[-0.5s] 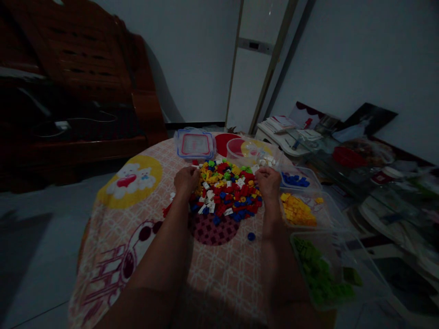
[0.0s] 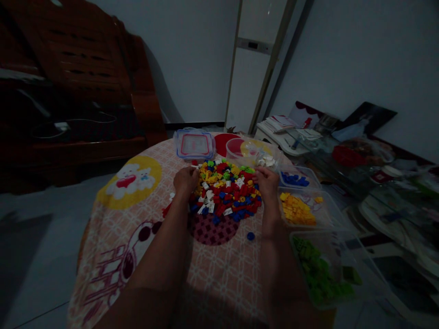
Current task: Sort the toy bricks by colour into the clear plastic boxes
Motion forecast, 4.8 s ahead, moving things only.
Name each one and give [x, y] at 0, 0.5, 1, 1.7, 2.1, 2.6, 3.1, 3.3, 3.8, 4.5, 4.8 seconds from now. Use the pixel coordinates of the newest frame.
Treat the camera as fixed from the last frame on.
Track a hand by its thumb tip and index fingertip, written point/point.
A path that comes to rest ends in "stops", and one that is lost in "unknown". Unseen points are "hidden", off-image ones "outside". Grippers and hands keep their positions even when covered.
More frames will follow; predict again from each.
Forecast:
white toy brick: [240, 182] [240, 182] [239, 181] [240, 181] [240, 182] [250, 176] [248, 182] hidden hidden hidden hidden
right hand: [257, 172]/[253, 169] [242, 184]/[243, 189] [241, 185]/[241, 184] [241, 184]/[241, 179] [240, 184]/[241, 183] [249, 175]/[251, 177] [251, 178]/[252, 176] [264, 170]/[270, 163] [250, 176]/[245, 172] [247, 182]/[241, 177] [247, 182]/[241, 178]

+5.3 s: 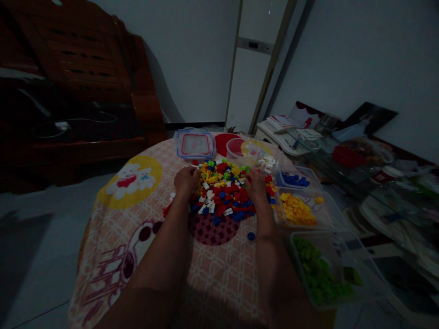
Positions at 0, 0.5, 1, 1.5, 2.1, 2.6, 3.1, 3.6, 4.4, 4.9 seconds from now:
oblong white brick: hidden hidden hidden hidden [240, 181] [249, 180] [254, 185] [254, 184] [252, 179] [270, 165]
right hand: [247, 181]/[242, 178] [254, 174]/[254, 172] [265, 170]/[271, 162] [241, 180]/[238, 181] [237, 183]/[238, 187] [250, 174]/[252, 180] [257, 186]/[256, 183] [258, 184]/[257, 184] [256, 179]/[255, 176] [270, 168]/[274, 163]

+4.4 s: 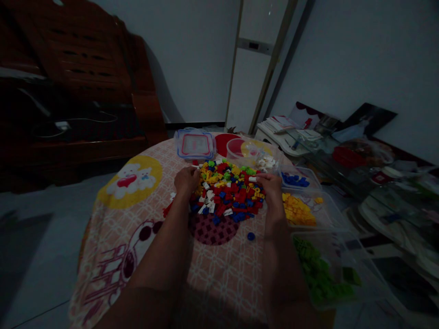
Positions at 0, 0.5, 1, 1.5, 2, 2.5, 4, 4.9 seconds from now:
oblong white brick: [252, 179] [270, 166] hidden hidden hidden hidden hidden hidden
right hand: [256, 179]/[255, 177] [270, 168]/[274, 164] [236, 182]/[233, 181] [233, 187]/[228, 187] [231, 190]/[227, 185] [228, 192]/[228, 191] [239, 182]/[238, 183] [213, 203]/[209, 199]

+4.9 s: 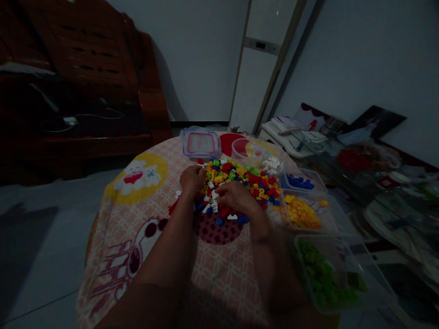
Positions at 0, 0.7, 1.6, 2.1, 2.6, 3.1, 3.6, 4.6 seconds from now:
small white brick: [222, 195] hidden [237, 188] [261, 176] [272, 168] hidden hidden hidden
white toy brick: hidden [214, 193] [214, 193] [214, 193] [214, 193] [214, 193] [221, 199] [222, 199]
right hand: [218, 202]/[214, 198] [248, 188]/[242, 186] [238, 186]/[237, 188] [261, 178]/[264, 177] [273, 171]/[274, 165] [217, 194]/[212, 189] [228, 198]/[222, 195] [225, 202]/[223, 200]

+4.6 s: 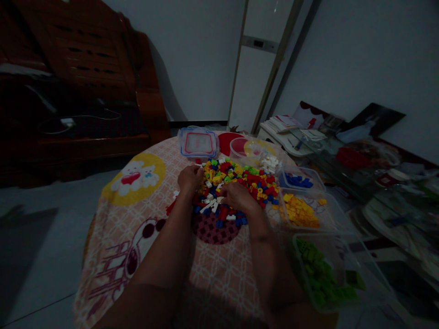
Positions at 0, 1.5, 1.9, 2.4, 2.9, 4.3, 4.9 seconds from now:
white toy brick: [220, 199] [268, 164] hidden hidden hidden hidden hidden
oblong white brick: [209, 197] [209, 197] [209, 197] [214, 191] [236, 177] hidden hidden
right hand: [223, 202]/[221, 199] [267, 166]/[269, 162] [215, 193]/[215, 194] [218, 193]/[216, 195] [237, 180]/[239, 177] [211, 205]/[210, 199] [216, 199]/[214, 200]

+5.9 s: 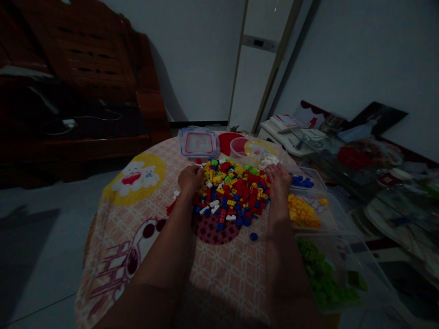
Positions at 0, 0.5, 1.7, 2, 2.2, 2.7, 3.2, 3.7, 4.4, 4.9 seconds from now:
white toy brick: [213, 204] [213, 204] [226, 185] [253, 172] [271, 165] hidden hidden hidden hidden hidden
long white brick: [215, 208] [215, 208] [215, 208] [215, 208] [215, 208] [215, 208] [215, 208] [213, 203] [270, 164] hidden
right hand: [271, 167]/[275, 162] [223, 190]/[218, 189] [226, 184]/[228, 186] [254, 168]/[255, 170] [271, 166]/[276, 162] [271, 167]/[274, 164] [221, 200]/[219, 200] [213, 205]/[216, 208] [267, 168]/[273, 166] [253, 176]/[252, 174]

